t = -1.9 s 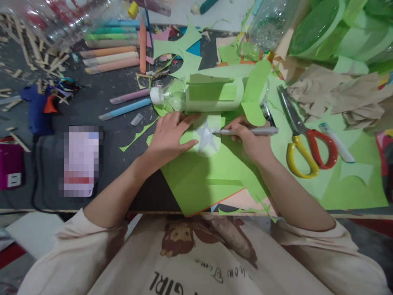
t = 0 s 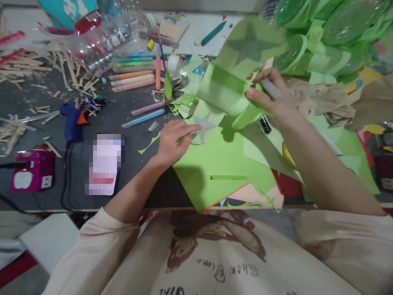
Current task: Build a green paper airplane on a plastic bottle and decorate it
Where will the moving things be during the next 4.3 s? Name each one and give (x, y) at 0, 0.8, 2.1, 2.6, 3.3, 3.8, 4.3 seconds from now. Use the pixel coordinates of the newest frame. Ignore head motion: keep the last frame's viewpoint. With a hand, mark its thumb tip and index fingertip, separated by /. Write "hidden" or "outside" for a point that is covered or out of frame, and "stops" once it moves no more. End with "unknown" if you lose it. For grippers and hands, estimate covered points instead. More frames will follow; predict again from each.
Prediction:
green paper and plastic bottle airplane: (222, 88) (210, 93) (216, 118) stops
gray marker pen: (270, 88) (226, 144) (243, 117) stops
left hand: (187, 131)/(200, 131) (190, 129)/(169, 103) (191, 129)/(186, 109) stops
right hand: (240, 92)/(253, 88) (207, 151)/(207, 138) (215, 122)/(221, 122) (211, 123)/(223, 125) (210, 124)/(219, 125) (213, 125)/(224, 128) (210, 122)/(219, 124)

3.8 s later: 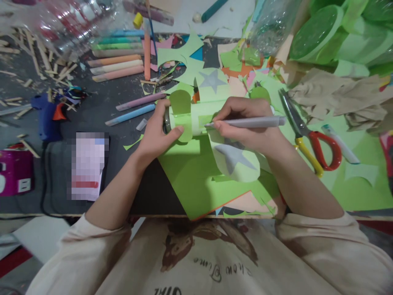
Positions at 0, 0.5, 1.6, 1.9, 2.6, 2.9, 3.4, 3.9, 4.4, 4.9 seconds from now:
gray marker pen: (247, 123) (246, 122) (248, 120) (245, 122) (246, 121) (245, 121) (246, 122) (246, 120) (259, 114) (254, 120)
right hand: (210, 128)/(223, 133) (207, 125)/(218, 128) (209, 121)/(220, 128) (208, 124)/(219, 130) (210, 123)/(221, 129) (208, 123)/(219, 130) (210, 125)/(222, 132) (209, 123)/(221, 128) (216, 119)/(227, 121) (217, 121)/(229, 125)

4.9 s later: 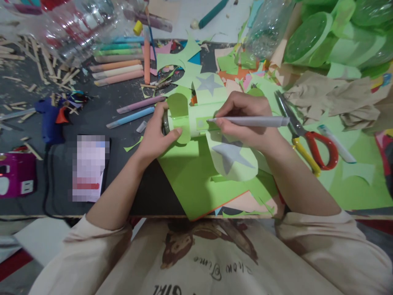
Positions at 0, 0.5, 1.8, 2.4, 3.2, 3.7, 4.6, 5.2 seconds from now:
gray marker pen: (249, 121) (246, 123) (248, 120) (248, 119) (250, 119) (249, 116) (247, 119) (264, 109)
right hand: (214, 123)/(226, 127) (211, 128)/(221, 131) (210, 129)/(221, 133) (213, 125)/(224, 131) (209, 125)/(222, 129) (212, 121)/(224, 126) (209, 127)/(218, 131) (218, 115)/(232, 117)

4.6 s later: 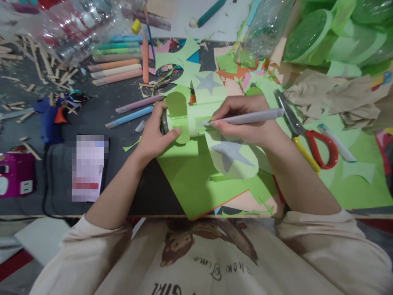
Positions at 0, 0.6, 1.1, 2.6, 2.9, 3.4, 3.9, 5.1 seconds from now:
gray marker pen: (246, 118) (263, 108) (255, 120) (245, 130) stops
left hand: (183, 131)/(176, 108) (182, 131)/(176, 107) (179, 125)/(171, 99) stops
right hand: (208, 126)/(217, 130) (216, 115)/(230, 116) (216, 121)/(223, 123) (210, 134)/(219, 138) (212, 132)/(223, 138) (212, 126)/(222, 132) (211, 131)/(218, 137) (211, 131)/(219, 137)

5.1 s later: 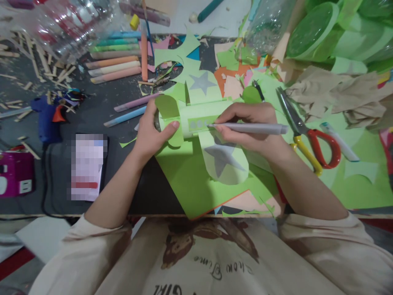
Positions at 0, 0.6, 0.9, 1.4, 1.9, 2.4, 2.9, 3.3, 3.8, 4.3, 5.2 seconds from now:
gray marker pen: (249, 128) (248, 126) (251, 126) (250, 126) (263, 118) (257, 125) (255, 127) (262, 125) (256, 125) (261, 124) (260, 123)
right hand: (211, 130)/(219, 136) (214, 127)/(219, 134) (215, 127)/(223, 135) (215, 128)/(221, 134) (222, 120)/(227, 122) (219, 126)/(225, 130) (219, 130)/(226, 136) (224, 128)/(233, 133) (220, 124)/(225, 131) (218, 128)/(232, 134) (218, 127)/(230, 133)

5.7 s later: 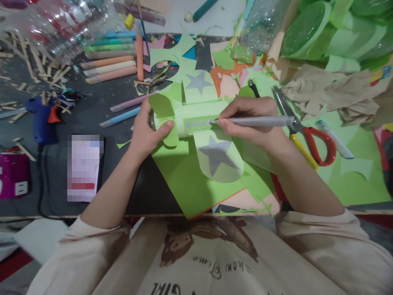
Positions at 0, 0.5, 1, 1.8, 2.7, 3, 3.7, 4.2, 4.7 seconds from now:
gray marker pen: (253, 121) (255, 120) (267, 111) (256, 122) (254, 123) (259, 121) (254, 122) (260, 119) (255, 120)
left hand: (175, 122)/(168, 99) (176, 122)/(168, 99) (169, 120)/(160, 106) (165, 117)/(159, 105) (167, 117)/(161, 106) (167, 117)/(160, 104) stops
right hand: (213, 126)/(223, 130) (215, 122)/(225, 126) (225, 115)/(232, 113) (220, 122)/(228, 126) (216, 127)/(224, 132) (220, 125)/(230, 130) (218, 123)/(225, 129) (220, 123)/(231, 128) (217, 124)/(226, 129)

